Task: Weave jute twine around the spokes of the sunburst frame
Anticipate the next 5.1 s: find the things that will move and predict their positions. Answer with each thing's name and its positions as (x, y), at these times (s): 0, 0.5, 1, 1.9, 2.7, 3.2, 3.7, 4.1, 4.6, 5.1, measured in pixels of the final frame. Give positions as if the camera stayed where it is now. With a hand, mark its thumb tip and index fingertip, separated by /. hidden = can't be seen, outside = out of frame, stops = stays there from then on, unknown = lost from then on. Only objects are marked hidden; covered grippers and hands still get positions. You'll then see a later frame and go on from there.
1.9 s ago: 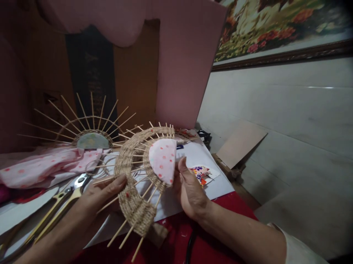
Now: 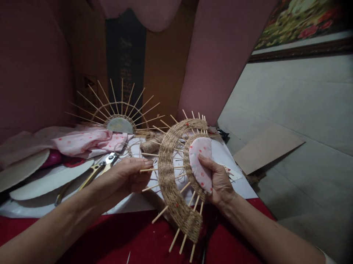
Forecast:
woven sunburst frame with pink floral center: (185, 172) (184, 170) (181, 172) (184, 177) (181, 181) (179, 183) (182, 181) (181, 181) (176, 185) (177, 186)
strand of jute twine: (150, 164) (157, 170) (150, 168) (151, 166) (146, 164) (144, 168) (142, 157) (144, 160) (139, 162) (143, 164)
left hand: (155, 164)/(144, 175) (160, 168)/(154, 177) (151, 167)/(147, 170) (154, 162)/(142, 174) (145, 160)/(141, 165) (146, 162)/(142, 165) (139, 150)/(134, 149) (148, 159)/(149, 162) (142, 156)/(129, 169) (144, 162)/(144, 164)
right hand: (197, 157)/(194, 156) (194, 157)/(196, 155) (192, 159)/(192, 157) (195, 164)/(190, 161) unknown

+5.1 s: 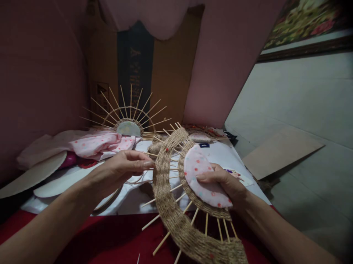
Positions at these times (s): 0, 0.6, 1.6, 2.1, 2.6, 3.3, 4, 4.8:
woven sunburst frame with pink floral center: (186, 189) (185, 194) hidden hidden (191, 201) (185, 205) (185, 213) (186, 213)
strand of jute twine: (153, 166) (150, 169) (147, 175) (150, 178) (152, 171) (146, 163) (146, 171) (149, 162)
left hand: (154, 165)/(154, 167) (153, 164)/(149, 165) (148, 174)/(147, 171) (154, 175)/(149, 176) (155, 167)/(144, 173) (147, 156)/(141, 166) (149, 163)/(145, 166) (150, 160)/(136, 165)
right hand: (198, 179)/(194, 174) (202, 190)/(195, 182) unknown

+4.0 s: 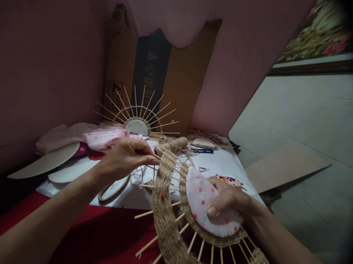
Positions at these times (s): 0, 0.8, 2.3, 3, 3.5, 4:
woven sunburst frame with pink floral center: (189, 212) (190, 212) (183, 215) (186, 224) (187, 221) (186, 220)
strand of jute twine: (155, 167) (158, 159) (154, 167) (151, 161) (149, 153) (152, 152)
left hand: (159, 160)/(154, 162) (160, 158)/(147, 161) (161, 158)/(154, 162) (157, 152)/(151, 152) (151, 149)/(149, 146) (155, 151)/(153, 149)
right hand: (212, 215)/(201, 203) (221, 224)/(204, 206) (212, 227)/(202, 210) (222, 239)/(203, 222) (227, 240)/(204, 224) (225, 242)/(201, 221)

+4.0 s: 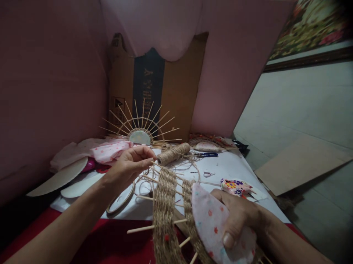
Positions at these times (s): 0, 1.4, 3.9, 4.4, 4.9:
woven sunburst frame with pink floral center: (192, 230) (179, 224) stops
strand of jute twine: (153, 163) (194, 169) (186, 164) (186, 171) (184, 169)
left hand: (156, 161)/(154, 160) (170, 166)/(170, 166) (170, 168)/(170, 166) (170, 168)/(169, 168) (168, 168)/(167, 167)
right hand: (234, 252)/(207, 231) (195, 219)/(185, 201) (186, 165)/(185, 164) (185, 171)/(186, 168) (184, 169)/(186, 167)

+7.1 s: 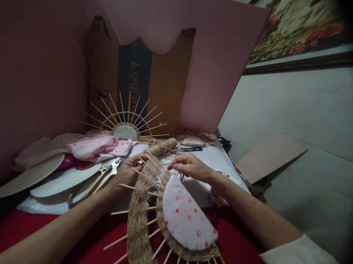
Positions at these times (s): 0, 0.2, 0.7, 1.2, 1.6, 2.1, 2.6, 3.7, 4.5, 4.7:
strand of jute twine: (169, 168) (169, 168) (170, 169) (172, 166) (172, 167) (173, 168) (172, 166) (173, 162) (169, 162) (170, 161)
left hand: (155, 165)/(154, 164) (156, 166)/(155, 165) (156, 166)/(154, 165) (153, 164)/(152, 163) (153, 165)/(152, 163) (154, 164)/(153, 164) (157, 166)/(155, 168) (170, 163)/(173, 163) (170, 161)/(168, 163) (171, 161)/(169, 163)
right hand: (173, 168)/(169, 172) (175, 168)/(169, 172) (177, 167)/(169, 171) (174, 167)/(173, 168) (176, 167)/(172, 170) (173, 168)/(175, 170) (174, 166)/(174, 170) (173, 164)/(174, 167) (171, 164)/(176, 166) (172, 162)/(170, 166)

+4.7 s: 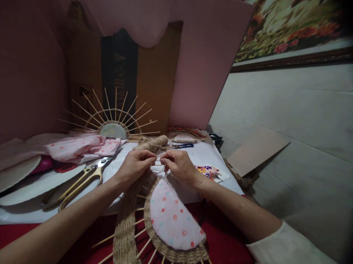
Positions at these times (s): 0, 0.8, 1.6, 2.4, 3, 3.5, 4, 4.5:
strand of jute twine: (158, 158) (158, 158) (160, 159) (169, 155) (168, 156) (157, 157) stops
right hand: (161, 160)/(159, 164) (161, 159)/(158, 165) (163, 160)/(163, 165) (193, 134)/(193, 144) (178, 145)/(178, 148) (161, 158)/(159, 161) stops

